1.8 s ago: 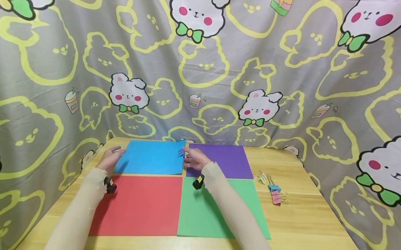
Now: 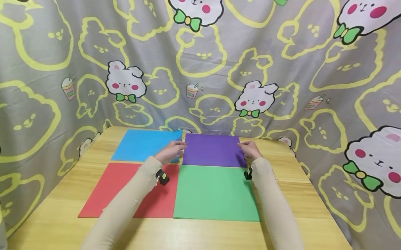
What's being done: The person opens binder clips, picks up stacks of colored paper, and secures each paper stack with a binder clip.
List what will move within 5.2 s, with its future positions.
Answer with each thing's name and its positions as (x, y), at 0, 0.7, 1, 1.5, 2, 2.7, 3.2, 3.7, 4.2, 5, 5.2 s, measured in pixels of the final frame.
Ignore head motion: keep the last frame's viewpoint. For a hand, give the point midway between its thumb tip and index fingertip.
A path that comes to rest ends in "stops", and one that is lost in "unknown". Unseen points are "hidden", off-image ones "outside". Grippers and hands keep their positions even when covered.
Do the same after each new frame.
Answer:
purple paper stack: (213, 150) (213, 150) (213, 150) (213, 150) (213, 150) (224, 148) (225, 149) (226, 149) stops
yellow binder clip: (256, 167) (256, 167) (256, 167) (261, 169) (262, 167) (265, 163) (265, 162) (263, 163) (263, 161) (266, 158) (265, 158)
left hand: (186, 146) (194, 146) (194, 144) (196, 145) (198, 148) (198, 149) (200, 153) (199, 151) (197, 146) stops
right hand: (241, 144) (263, 152) (254, 161) (261, 166) (263, 163) (267, 159) (267, 158) (265, 159) (265, 156) (268, 155) (268, 155)

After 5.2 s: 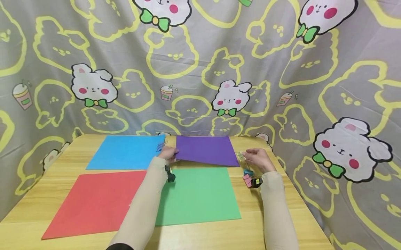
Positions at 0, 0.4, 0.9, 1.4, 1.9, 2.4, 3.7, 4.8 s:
purple paper stack: (205, 149) (205, 147) (204, 146) (204, 144) (204, 143) (199, 144) (191, 150) (190, 150)
yellow binder clip: (241, 156) (240, 154) (242, 151) (241, 152) (242, 151) (241, 149) (239, 148) (238, 145)
left hand: (178, 150) (178, 148) (176, 146) (175, 147) (173, 147) (168, 148) (157, 155) (156, 155)

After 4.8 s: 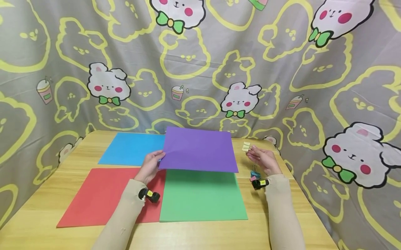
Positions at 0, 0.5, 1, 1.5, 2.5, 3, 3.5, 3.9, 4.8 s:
yellow binder clip: (246, 147) (243, 147) (242, 148) (241, 148) (240, 149) (239, 150) stops
right hand: (252, 148) (249, 149) (248, 149) (248, 149) (245, 150) (244, 151) stops

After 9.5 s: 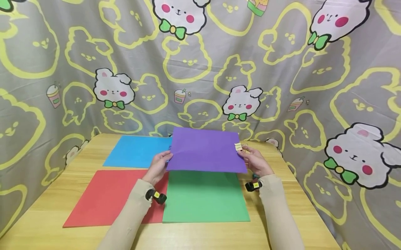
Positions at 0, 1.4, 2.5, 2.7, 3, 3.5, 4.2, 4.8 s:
yellow binder clip: (238, 147) (237, 141) (230, 141) (229, 142) (230, 143) (229, 145) stops
left hand: (173, 154) (175, 146) (174, 153) (173, 153) (174, 152) (189, 160) (190, 160) (151, 144)
right hand: (240, 150) (238, 144) (230, 144) (230, 144) (231, 146) (230, 148) (236, 150) (252, 142)

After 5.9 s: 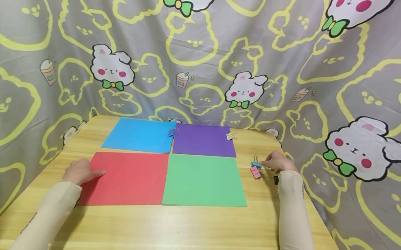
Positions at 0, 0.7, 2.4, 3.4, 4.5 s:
red paper stack: (123, 178) (124, 178) (121, 170) (138, 155) (162, 142)
pink binder clip: (256, 172) (257, 172) (252, 171) (252, 152) (250, 141)
left hand: (95, 175) (92, 173) (83, 165) (100, 152) (126, 139)
right hand: (264, 167) (264, 171) (257, 169) (260, 149) (257, 140)

